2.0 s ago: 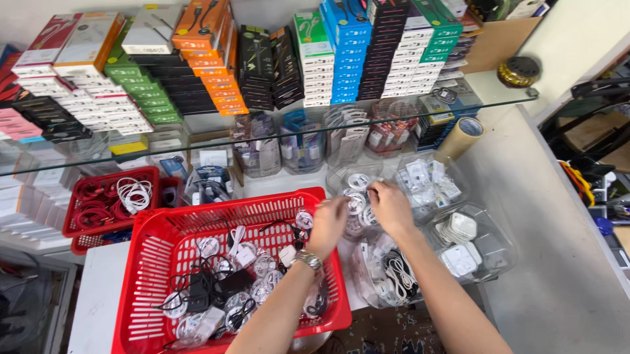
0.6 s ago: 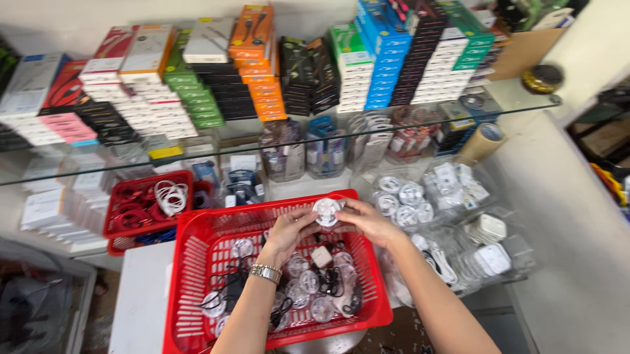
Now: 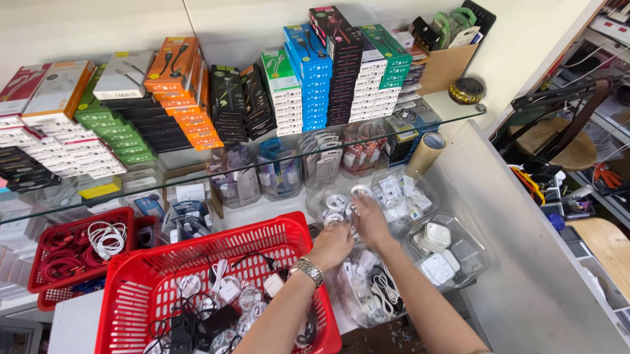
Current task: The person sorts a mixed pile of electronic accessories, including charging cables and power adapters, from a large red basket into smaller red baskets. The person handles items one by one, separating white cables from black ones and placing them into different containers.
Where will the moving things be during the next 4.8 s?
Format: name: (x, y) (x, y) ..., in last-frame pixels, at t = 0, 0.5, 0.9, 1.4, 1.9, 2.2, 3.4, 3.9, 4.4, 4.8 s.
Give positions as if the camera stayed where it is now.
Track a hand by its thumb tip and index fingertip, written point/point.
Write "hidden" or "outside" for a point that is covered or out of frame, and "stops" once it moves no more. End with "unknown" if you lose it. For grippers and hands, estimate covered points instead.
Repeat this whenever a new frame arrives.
round coiled white cable: hidden hidden hidden (262, 319) (261, 316) (261, 301) (356, 211) hidden hidden hidden
left hand: (350, 237)/(346, 233) (343, 237)/(346, 228) (268, 238)/(270, 233) (234, 290)/(238, 288) (252, 328)/(248, 316) (252, 315)/(248, 308) (329, 217)/(327, 205) (343, 224)/(343, 214) (305, 231)/(305, 220) (220, 256)/(223, 251)
right hand: (356, 214)/(357, 199) (354, 213)/(356, 199) (303, 230)/(304, 220) (273, 296)/(262, 284) (261, 320)/(252, 303) (267, 300)/(269, 290) (360, 215)/(367, 199) (348, 230)/(353, 208) (320, 227)/(319, 219) (255, 269)/(254, 259)

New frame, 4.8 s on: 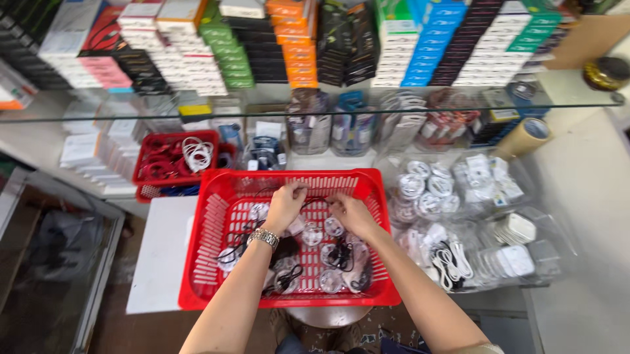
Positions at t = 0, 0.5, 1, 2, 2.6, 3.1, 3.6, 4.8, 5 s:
white charger in plastic wrap: hidden (262, 281) (262, 281) (282, 233) (403, 189) (514, 202) (501, 196) hidden hidden
left hand: (304, 190)/(306, 186) (266, 228)/(264, 221) (245, 235)/(248, 226) (270, 238)/(279, 227) (395, 188)/(394, 177) (507, 207)/(511, 201) (497, 196)/(500, 191) (305, 207)/(301, 201) (305, 213)/(300, 205)
right hand: (332, 210)/(331, 202) (288, 262)/(287, 235) (282, 265)/(289, 258) (295, 238)/(297, 232) (406, 198)/(410, 183) (522, 202)/(528, 192) (512, 195)/(499, 190) (384, 208)/(388, 199) (379, 206)/(382, 195)

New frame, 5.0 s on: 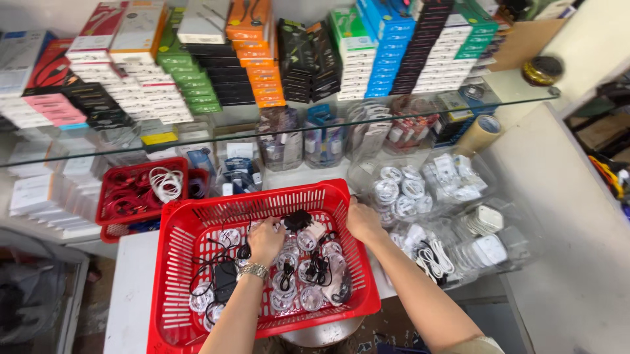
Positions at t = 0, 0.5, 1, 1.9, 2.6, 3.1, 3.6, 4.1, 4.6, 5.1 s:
large red basket: (263, 265) (232, 273) (233, 273) (303, 259) (288, 235) stops
small red basket of red cables: (143, 191) (143, 191) (143, 191) (143, 191) (143, 191) (161, 194) (162, 194) (145, 215) (119, 336) (164, 284)
left hand: (283, 228)/(276, 221) (279, 231)/(273, 226) (283, 236)/(279, 230) (268, 207)/(268, 203) (206, 190)/(207, 194) (155, 225)/(143, 225) (139, 231)/(126, 235) (61, 243)/(84, 235) outside (114, 333)/(130, 320)
right hand: (354, 212)/(356, 201) (322, 217)/(324, 200) (315, 225)/(322, 195) (352, 196)/(354, 195) (267, 181)/(273, 176) (197, 188)/(199, 189) (195, 194)/(195, 189) (182, 187)/(171, 184) (157, 282)/(146, 287) (178, 232)/(170, 232)

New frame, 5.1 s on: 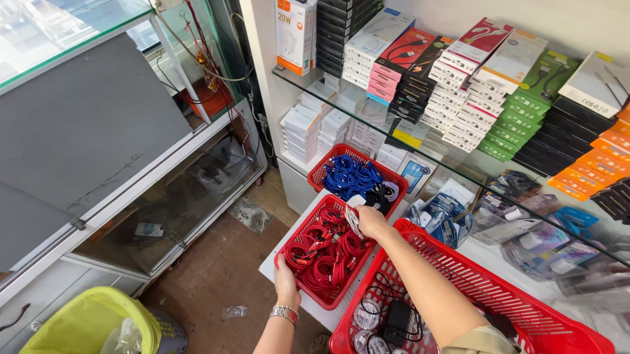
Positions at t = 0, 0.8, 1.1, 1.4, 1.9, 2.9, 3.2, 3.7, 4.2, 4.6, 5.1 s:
round coiled white cable: hidden hidden hidden (487, 329) outside outside outside hidden hidden hidden hidden
round coiled white cable: hidden hidden hidden hidden hidden hidden hidden (455, 343) (490, 346) outside outside
round coiled white cable: hidden hidden hidden hidden hidden hidden hidden hidden hidden (452, 351) outside
left hand: (279, 256)/(289, 253) (448, 296)/(449, 293) (426, 312)/(432, 307) (458, 326)/(460, 318) outside/(467, 349) outside (545, 349)/(538, 323) (444, 316)/(446, 316) (466, 344)/(463, 339) outside/(452, 346) (589, 347)/(593, 352)
right hand: (362, 221)/(355, 214) (480, 308)/(473, 303) (443, 344)/(452, 327) (498, 340)/(500, 335) outside outside outside (458, 350)/(459, 331) (493, 351)/(504, 345) outside outside

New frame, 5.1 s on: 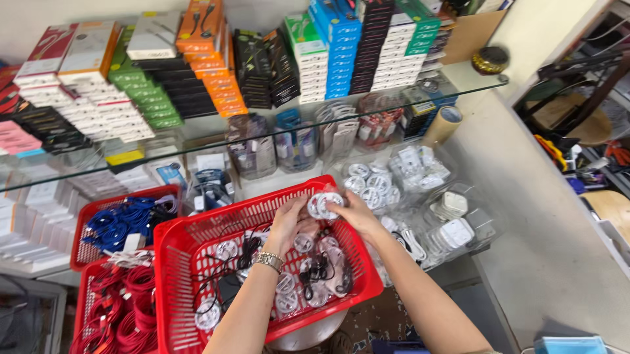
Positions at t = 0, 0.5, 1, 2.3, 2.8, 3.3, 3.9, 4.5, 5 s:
round coiled white cable: (331, 205) (384, 167) hidden hidden hidden hidden hidden hidden hidden
round coiled white cable: (317, 206) (359, 176) hidden hidden hidden hidden hidden hidden hidden
black power adapter with cord: (230, 290) (230, 290) (230, 290) (230, 290) (242, 282) (222, 279) hidden hidden hidden
left hand: (302, 200)/(310, 199) (361, 196)/(362, 173) (357, 193)/(354, 175) (204, 260)/(205, 263) (253, 299)/(228, 278) (227, 279)/(213, 276) (269, 229)/(275, 219) (272, 223)/(273, 220) (265, 227)/(273, 219)
right hand: (329, 206)/(332, 198) (382, 166)/(392, 161) (365, 178)/(369, 165) (262, 237)/(260, 242) (272, 230)/(277, 207) (261, 288)/(251, 283) (286, 234)/(283, 229) (293, 238)/(284, 232) (304, 201)/(298, 201)

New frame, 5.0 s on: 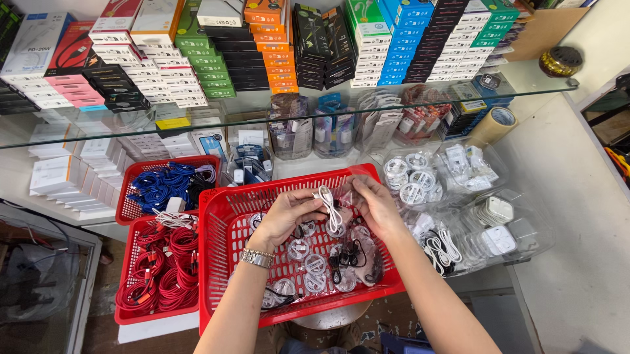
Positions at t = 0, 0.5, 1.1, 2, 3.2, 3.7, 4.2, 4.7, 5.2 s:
clear plastic bag: (352, 195) (344, 226) hidden hidden hidden hidden hidden hidden hidden
black power adapter with cord: hidden hidden (271, 250) (271, 250) hidden (254, 253) (273, 232) (279, 235) (285, 217)
left hand: (316, 202)/(324, 194) (318, 199)/(328, 189) (413, 216)/(413, 200) (367, 195)/(374, 193) (282, 238)/(274, 236) (269, 200)/(267, 199) (239, 187)/(232, 183) (245, 240)/(234, 237) (287, 232)/(280, 241)
right hand: (356, 182)/(349, 180) (341, 226)/(342, 207) (426, 221)/(428, 213) (410, 192)/(410, 191) (309, 231)/(311, 233) (317, 212)/(320, 179) (309, 191)/(312, 188) (312, 238)/(305, 221) (311, 248)/(317, 227)

